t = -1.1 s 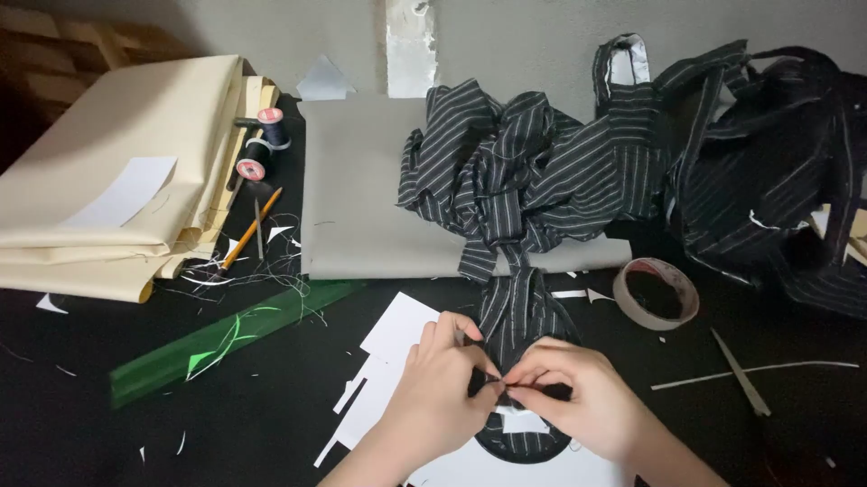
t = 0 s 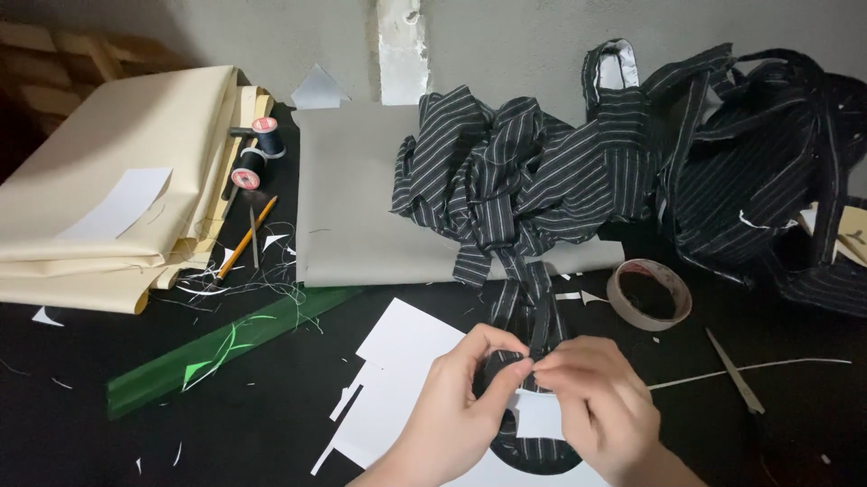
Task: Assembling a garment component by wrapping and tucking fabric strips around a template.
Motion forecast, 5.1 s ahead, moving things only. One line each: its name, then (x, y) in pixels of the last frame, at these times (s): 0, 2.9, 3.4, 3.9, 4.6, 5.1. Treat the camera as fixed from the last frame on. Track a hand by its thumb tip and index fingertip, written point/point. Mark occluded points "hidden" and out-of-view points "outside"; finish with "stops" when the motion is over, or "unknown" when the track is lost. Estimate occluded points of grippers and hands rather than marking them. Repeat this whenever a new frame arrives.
black pinstriped garment piece with white template: (531, 386) (527, 371) (521, 382) (515, 375) stops
left hand: (523, 362)/(525, 360) (503, 339)/(514, 324) (501, 344)/(503, 344) (498, 341)/(500, 346) (510, 358)/(508, 343) (517, 362)/(508, 357)
right hand: (558, 373)/(546, 376) (822, 346)/(862, 349) unknown

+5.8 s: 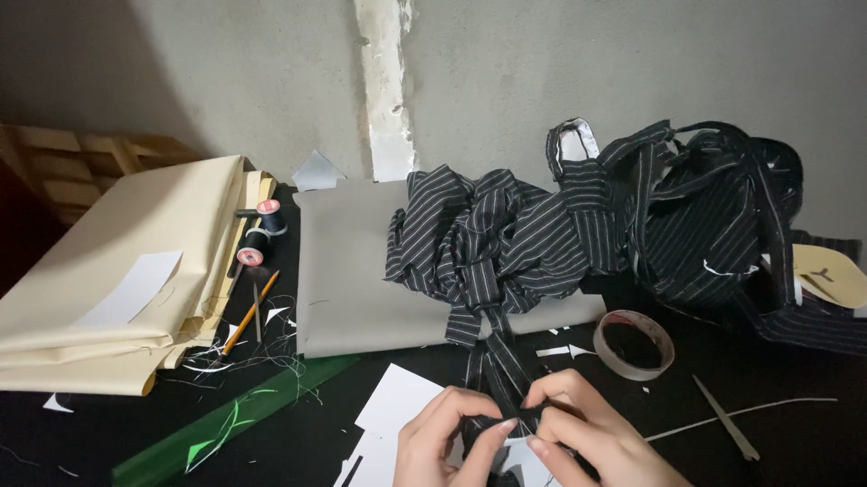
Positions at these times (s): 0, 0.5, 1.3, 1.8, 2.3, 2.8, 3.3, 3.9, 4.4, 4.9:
black pinstriped garment piece with white template: (513, 430) (516, 441) (544, 454) (554, 464) stops
left hand: (512, 420)/(504, 423) (516, 450)/(529, 454) (529, 456)/(540, 469) (538, 454)/(537, 436) (530, 442)/(533, 431) (529, 439)/(536, 428) (529, 440)/(536, 436) (532, 439)/(535, 431) (532, 439)/(537, 434) (532, 445)/(529, 449)
right hand: (535, 440)/(553, 454) (549, 446)/(530, 428) (560, 449)/(535, 449) (568, 411)/(571, 425) (744, 291)/(753, 308) (732, 303)/(711, 300) (567, 436)/(567, 448) (561, 437)/(554, 456) (564, 435)/(560, 462) (553, 446)/(548, 464)

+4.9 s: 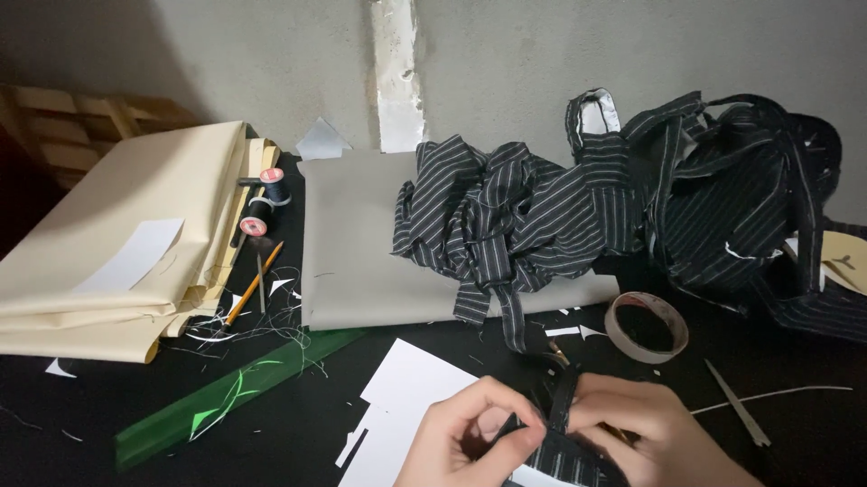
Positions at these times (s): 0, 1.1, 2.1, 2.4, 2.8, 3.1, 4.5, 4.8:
black pinstriped garment piece with white template: (558, 446) (565, 462) outside outside outside outside (531, 477) (555, 445)
left hand: (540, 426)/(537, 430) (560, 450)/(566, 438) outside outside outside outside (527, 480)/(534, 459) (548, 415)/(549, 412)
right hand: (561, 427)/(555, 444) (563, 457)/(570, 474) outside outside outside outside (545, 486)/(541, 462) (564, 412)/(539, 381)

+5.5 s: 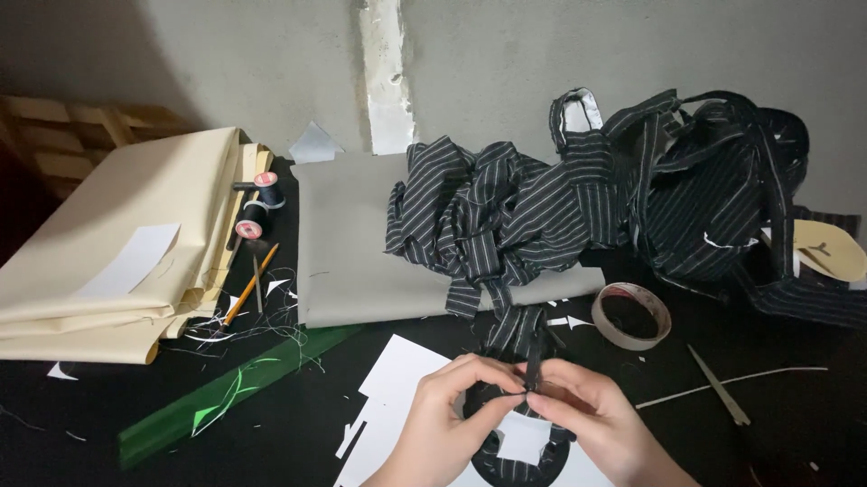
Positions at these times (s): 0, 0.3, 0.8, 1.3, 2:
left hand: (520, 397)/(521, 389) (524, 407)/(529, 406) (527, 413)/(532, 412) (515, 393)/(517, 394) (513, 396)/(518, 392)
right hand: (531, 399)/(514, 371) (541, 386)/(522, 383) (542, 396)/(526, 393) (548, 411)/(550, 384) (523, 428)/(524, 429)

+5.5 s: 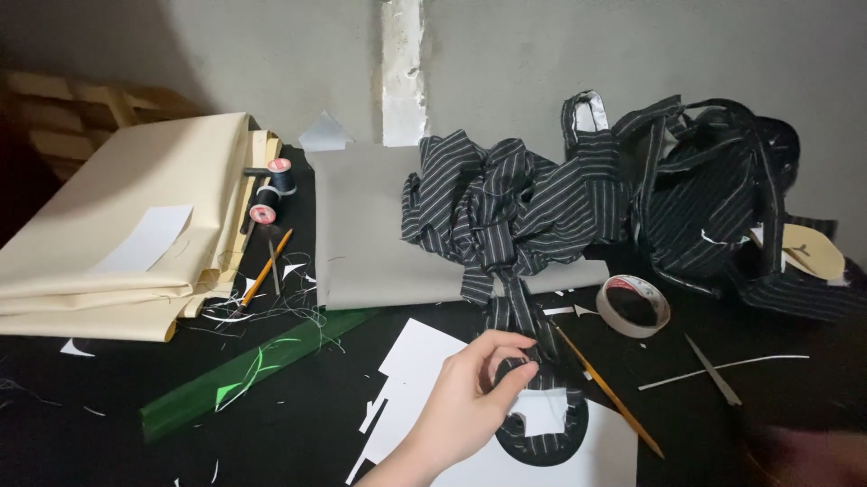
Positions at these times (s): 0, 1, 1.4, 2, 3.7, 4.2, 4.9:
black pinstriped garment piece with white template: (539, 390) (531, 383) (539, 381) (535, 386) (539, 399) (544, 421) (542, 405)
left hand: (531, 366)/(533, 348) (524, 356)/(527, 349) (528, 362)/(530, 364) (529, 365)/(533, 359) (542, 426)/(555, 411) (534, 441)/(551, 422) (530, 428)/(544, 412)
right hand: (753, 443)/(730, 413) (554, 392)/(548, 404) (556, 392)/(550, 400) (554, 392)/(546, 402) (569, 460)/(557, 461) (564, 482)/(556, 479) (600, 409)/(610, 417)

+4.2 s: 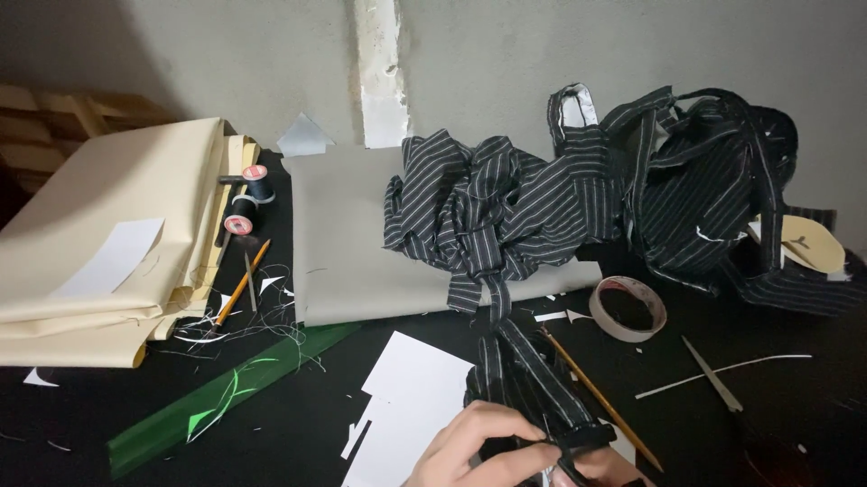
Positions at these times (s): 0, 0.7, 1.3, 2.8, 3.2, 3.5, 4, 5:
black pinstriped garment piece with white template: (549, 422) (548, 420) (537, 423) (519, 399) (525, 403) (525, 405) (525, 407) (549, 443)
sewing needle with dark thread: hidden (539, 405) (535, 384) (574, 451) (576, 468) (571, 471) (573, 472) hidden
left hand: (542, 460)/(559, 440) (537, 445)/(551, 428) (515, 404)/(530, 409) (524, 479)/(542, 450) (520, 484)/(548, 458) (520, 486)/(548, 458) outside/(548, 459) (554, 434)/(557, 434)
right hand: (569, 479)/(562, 476) (607, 414)/(618, 421) (551, 375)/(545, 390) (608, 447)/(577, 440) (592, 484)/(584, 473) outside/(586, 479) (592, 485)/(583, 482) (556, 441)/(575, 455)

